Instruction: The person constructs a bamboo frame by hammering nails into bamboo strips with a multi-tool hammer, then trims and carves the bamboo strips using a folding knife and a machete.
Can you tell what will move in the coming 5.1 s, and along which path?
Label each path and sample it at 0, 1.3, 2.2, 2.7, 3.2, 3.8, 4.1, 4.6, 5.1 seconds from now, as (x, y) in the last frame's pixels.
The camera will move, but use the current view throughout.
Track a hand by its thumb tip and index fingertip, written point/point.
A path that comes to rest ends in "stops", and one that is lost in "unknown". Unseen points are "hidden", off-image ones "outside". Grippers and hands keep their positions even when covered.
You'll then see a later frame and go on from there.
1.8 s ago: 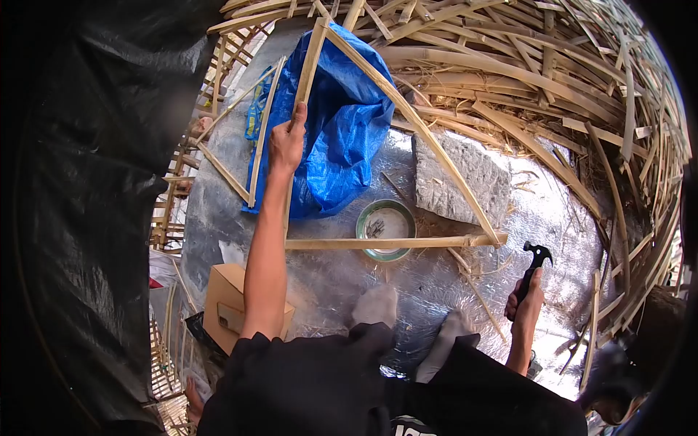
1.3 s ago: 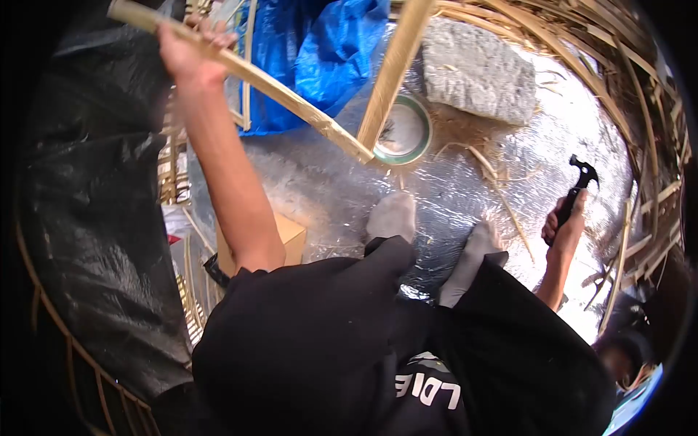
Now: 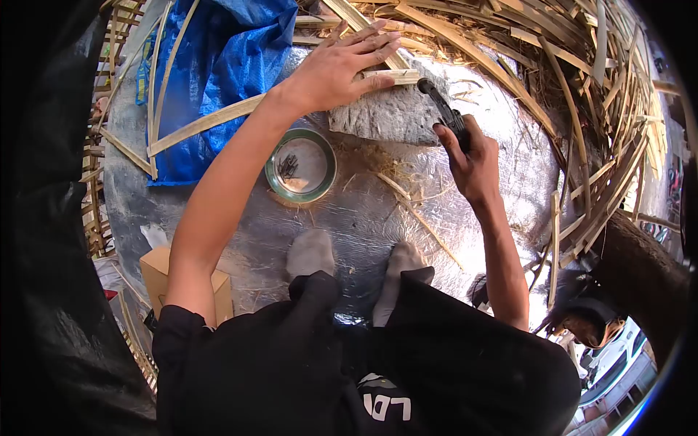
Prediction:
triangular bamboo frame: (256, 60) (259, 80) (267, 78) (269, 75) (254, 78) (237, 60) (101, 11) (148, 110) (200, 70)
black multi-tool hammer with folding knife: (445, 111) (443, 85) (441, 70) (441, 66) (450, 59) (493, 172) (490, 177) (478, 173) (461, 173)
left hand: (389, 82)/(403, 43) (376, 70)/(391, 41) (377, 73)/(390, 42) (378, 70)/(387, 15) (376, 73)/(385, 25) (322, 115)/(294, 96) unknown
right hand: (435, 127)/(451, 135) (428, 103)/(454, 100) (436, 66)/(453, 103) (427, 71)/(461, 109) (436, 57)/(456, 96) (497, 170)/(485, 201) (493, 180)/(483, 209) (476, 176)/(476, 207) (334, 189)/(374, 95)

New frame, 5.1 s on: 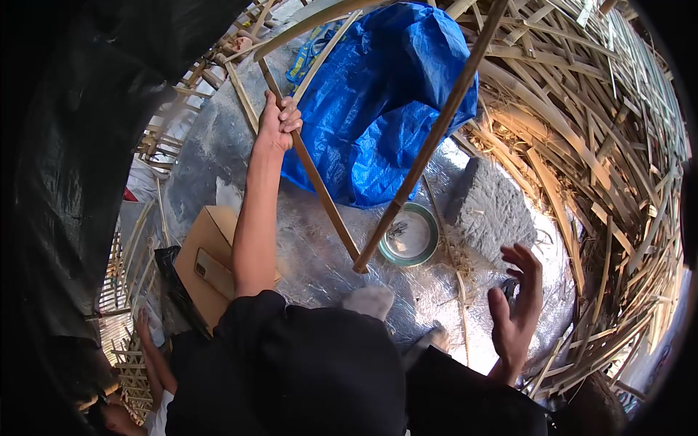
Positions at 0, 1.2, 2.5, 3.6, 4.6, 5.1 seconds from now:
triangular bamboo frame: (376, 104) (596, 215) (491, 249) (508, 237) (501, 231) (489, 220)
triangular bamboo frame: (278, 65) hidden (499, 217) (523, 202) (513, 210) (504, 206)
right hand: (483, 289)/(520, 244) (621, 322)/(598, 329) (544, 279)/(527, 284) (554, 284)/(535, 287) (580, 280)/(607, 277) (573, 233)/(589, 224)

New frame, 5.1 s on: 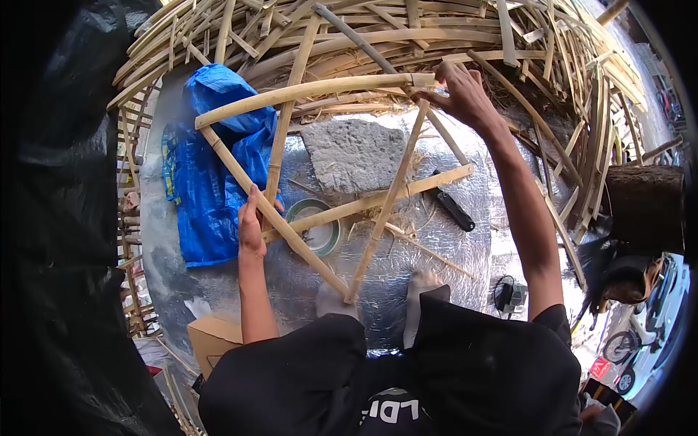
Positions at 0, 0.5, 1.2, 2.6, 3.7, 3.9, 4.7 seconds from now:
triangular bamboo frame: (333, 163) (339, 136) (317, 103) (289, 182) (268, 219) (245, 223) (227, 160)
triangular bamboo frame: (354, 140) (354, 141) (355, 146) (355, 163) stops
left hand: (249, 186)/(277, 192) (228, 194)/(280, 190) (227, 202)/(277, 187) (338, 233)/(333, 223) (317, 244)/(308, 240) (295, 237)/(287, 229) (338, 139)/(327, 133)
right hand: (420, 97)/(433, 75) (460, 71)/(473, 65) (418, 149)/(404, 160) (419, 215)/(421, 187) (388, 198)/(396, 180) (375, 198)/(385, 187) (452, 212)/(463, 203)

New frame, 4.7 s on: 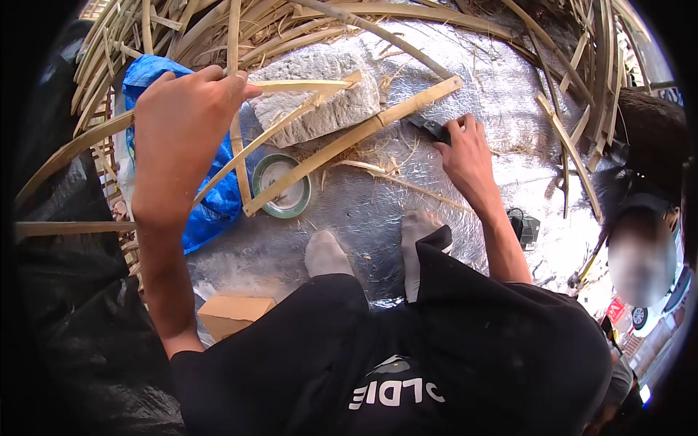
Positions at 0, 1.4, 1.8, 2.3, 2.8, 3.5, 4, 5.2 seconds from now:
triangular bamboo frame: (164, 153) (218, 110) (219, 117) stops
black multi-tool hammer with folding knife: (434, 129) (429, 157) (393, 163) (381, 183) (346, 195) (351, 203) (350, 203) (372, 146)
left hand: (245, 93)/(232, 92) (324, 80)/(296, 77) (392, 158)/(394, 141) (368, 161)/(366, 145) (342, 157)/(365, 163) (348, 166)/(364, 169) (341, 166)/(355, 167) (345, 157)/(367, 139)
right hand: (438, 141)/(450, 128) (436, 176)/(434, 164) (415, 193)/(416, 161) (427, 179)/(385, 190) (392, 198)/(381, 197) (383, 218)/(386, 214) (383, 211)/(387, 202) (375, 150)/(379, 134)

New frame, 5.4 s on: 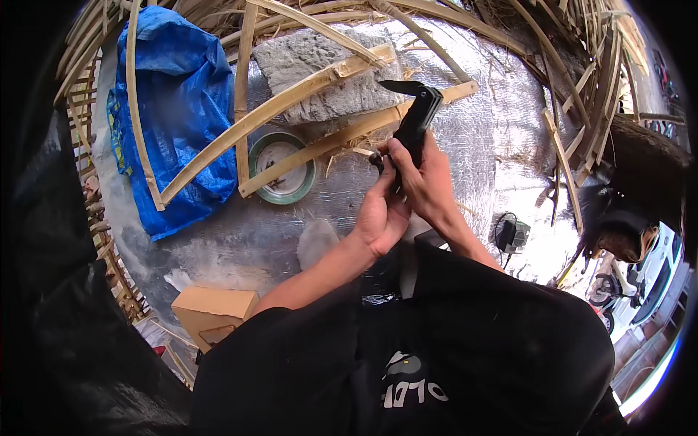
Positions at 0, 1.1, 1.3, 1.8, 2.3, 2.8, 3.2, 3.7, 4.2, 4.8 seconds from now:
triangular bamboo frame: (229, 76) (229, 76) (229, 76) (184, 70) (176, 90) (170, 96) (172, 98) (137, 115) (165, 107) (174, 103)
black multi-tool hammer with folding knife: (412, 129) (435, 163) (444, 130) (436, 130) (406, 124) (407, 111) (410, 102) (449, 116) stops
left hand: (386, 164)/(404, 156) (373, 163)/(362, 155) (268, 3)/(254, 19) outside/(279, 12) (228, 14)/(280, 37) (225, 31)/(286, 43) (222, 32)/(282, 44) (244, 24)/(296, 46) (256, 20)/(303, 38) (262, 316)/(258, 310)
right hand: (392, 145)/(400, 138) (428, 189)/(424, 182) (434, 153)/(430, 148) (433, 147)/(423, 129) (406, 140)/(396, 121) (406, 114)/(398, 124) (413, 116)/(425, 135) (442, 121)/(446, 137) (316, 59)/(313, 41) (344, 73)/(317, 54)

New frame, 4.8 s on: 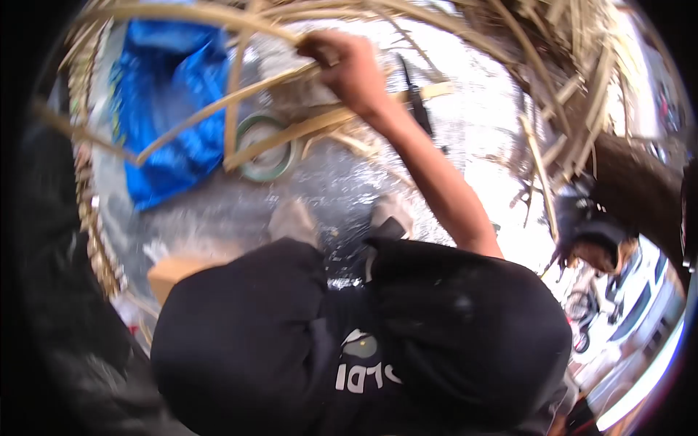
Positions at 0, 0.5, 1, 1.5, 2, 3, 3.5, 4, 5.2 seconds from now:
triangular bamboo frame: (174, 76) (153, 66) (157, 65) (166, 52) (197, 50) (206, 60) (163, 37) (171, 52) (174, 61)
long steel machete: hidden hidden hidden hidden (91, 316) (368, 84) (377, 77) (417, 55) (362, 78)
left hand: (230, 292)/(228, 286) (282, 312)/(279, 309) (254, 319)/(249, 316) (200, 362)/(193, 359) (137, 369)/(124, 356) outside outside outside/(254, 3) outside/(256, 5)
right hand: (324, 63)/(302, 45) (306, 51)/(297, 43) (305, 53)/(299, 45) (289, 45)/(293, 32) (287, 38)/(296, 24) (390, 141)/(375, 187) (398, 130)/(380, 174) (420, 103)/(391, 142) (372, 113)/(390, 149)

